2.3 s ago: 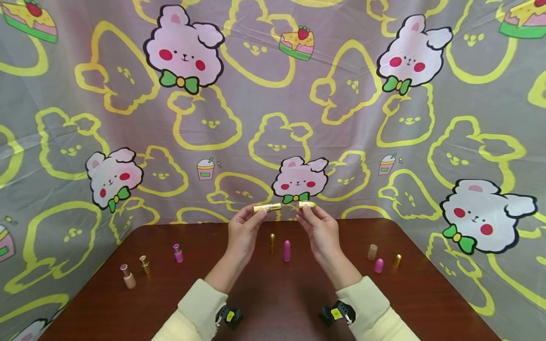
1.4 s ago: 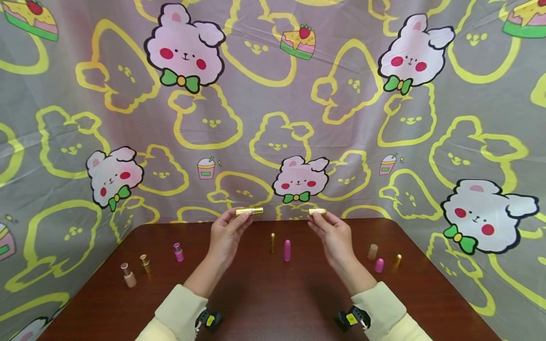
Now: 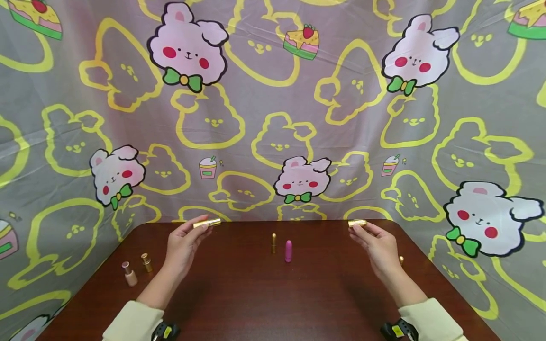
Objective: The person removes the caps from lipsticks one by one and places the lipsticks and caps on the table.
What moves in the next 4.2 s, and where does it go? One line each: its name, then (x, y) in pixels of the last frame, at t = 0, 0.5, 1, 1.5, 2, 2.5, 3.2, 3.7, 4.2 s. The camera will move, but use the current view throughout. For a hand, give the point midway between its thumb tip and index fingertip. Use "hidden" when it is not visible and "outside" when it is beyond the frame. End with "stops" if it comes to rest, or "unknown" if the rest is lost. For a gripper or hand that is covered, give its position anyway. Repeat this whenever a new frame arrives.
gold lipstick tube: (206, 224) (195, 228) (185, 235) (177, 239) (173, 244) (172, 252) (169, 259) stops
gold lipstick cap: (357, 224) (373, 229) (384, 236) (393, 244) (397, 257) (395, 267) (393, 273) stops
left hand: (207, 221) (194, 228) (184, 236) (177, 240) (173, 247) (170, 254) (167, 259) stops
right hand: (353, 225) (370, 229) (384, 239) (395, 247) (397, 262) (395, 273) (394, 278) stops

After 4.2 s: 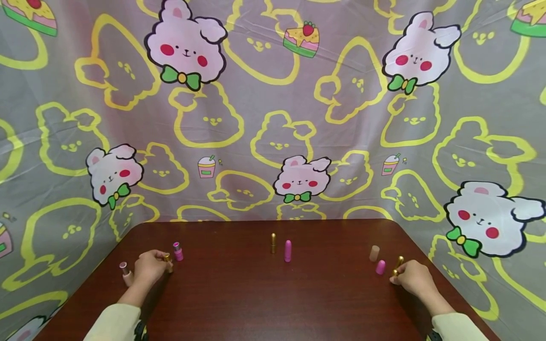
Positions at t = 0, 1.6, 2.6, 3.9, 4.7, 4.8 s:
right hand: (395, 282) (399, 278) (338, 249) (286, 249) stops

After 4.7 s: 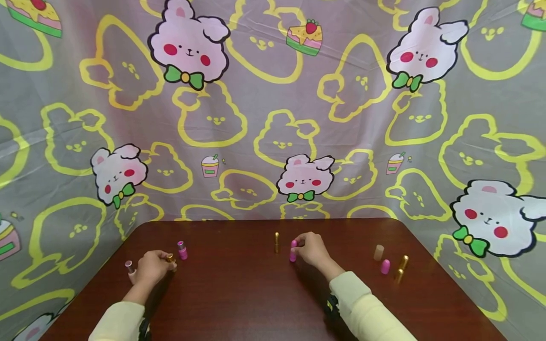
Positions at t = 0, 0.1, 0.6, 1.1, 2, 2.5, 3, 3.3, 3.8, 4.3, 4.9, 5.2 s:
pink lipstick tube: (293, 257) (293, 256) (294, 246) (294, 235) (295, 217) (295, 207) (294, 204) (292, 204) (288, 204) (282, 206) (278, 208) (277, 209)
pink lipstick cap: (293, 245) (295, 245) (299, 234) (302, 225) (309, 212) (312, 206) (311, 204) (309, 204) (305, 204) (298, 205) (295, 208) (295, 209)
left hand: (170, 265) (171, 265) (171, 264) (171, 264) (168, 248) (182, 229) (212, 218) (231, 215) (261, 209) (277, 209) stops
right hand: (292, 250) (293, 249) (297, 239) (301, 229) (307, 213) (309, 207) (309, 205) (308, 206) (303, 205) (297, 207) (294, 209) (293, 210)

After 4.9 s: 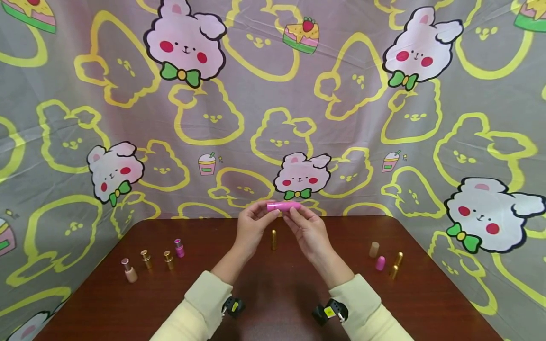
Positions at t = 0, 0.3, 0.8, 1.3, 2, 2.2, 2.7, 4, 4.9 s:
pink lipstick tube: (275, 206) (274, 207) (272, 208) (256, 203) (236, 210) (227, 211) (201, 222) (164, 235) (154, 252)
pink lipstick cap: (292, 206) (292, 206) (291, 207) (316, 201) (333, 210) (340, 213) (358, 220) (400, 233) (411, 257)
left hand: (277, 207) (276, 208) (273, 209) (254, 206) (235, 210) (227, 210) (203, 221) (165, 236) (153, 255)
right hand: (291, 207) (290, 207) (289, 206) (314, 200) (331, 211) (336, 214) (357, 220) (400, 235) (411, 261)

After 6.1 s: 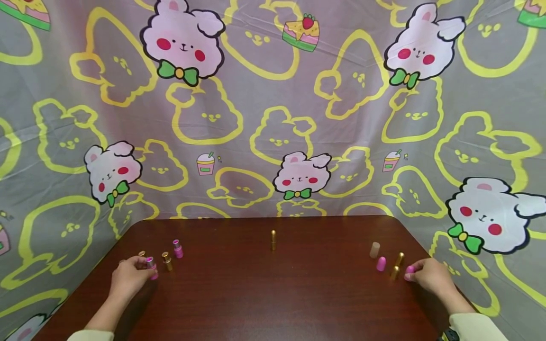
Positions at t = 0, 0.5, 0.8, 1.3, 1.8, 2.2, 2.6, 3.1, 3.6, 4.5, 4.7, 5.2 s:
gold lipstick tube: (273, 245) (273, 245) (273, 245) (273, 245) (273, 245) (273, 245) (273, 245) (273, 245) (273, 245) (274, 244) (276, 243) (282, 238)
gold lipstick cap: (273, 235) (273, 235) (273, 235) (273, 235) (273, 235) (273, 235) (273, 235) (273, 235) (273, 235) (274, 233) (277, 232) (284, 228)

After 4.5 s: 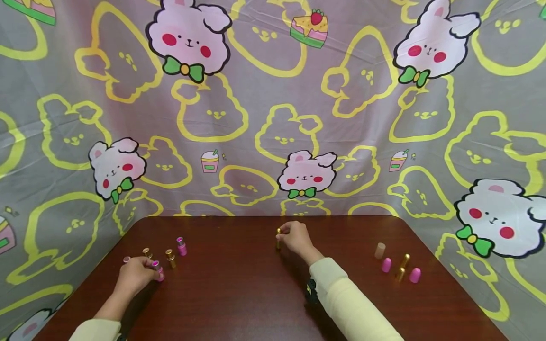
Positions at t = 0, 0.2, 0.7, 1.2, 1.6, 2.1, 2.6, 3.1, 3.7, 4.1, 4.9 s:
gold lipstick tube: (278, 243) (280, 243) (287, 238) (294, 227) (298, 221) (297, 213) (291, 208) (288, 205) (279, 206) (277, 208) (275, 210)
gold lipstick cap: (278, 232) (281, 231) (289, 228) (297, 220) (306, 212) (309, 205) (306, 203) (303, 203) (295, 204) (293, 205) (291, 207)
left hand: (157, 274) (157, 274) (157, 273) (156, 267) (160, 252) (195, 225) (234, 218) (257, 212) (275, 209) stops
right hand: (277, 235) (279, 235) (287, 232) (295, 223) (304, 215) (307, 207) (305, 205) (302, 206) (295, 206) (292, 207) (290, 208)

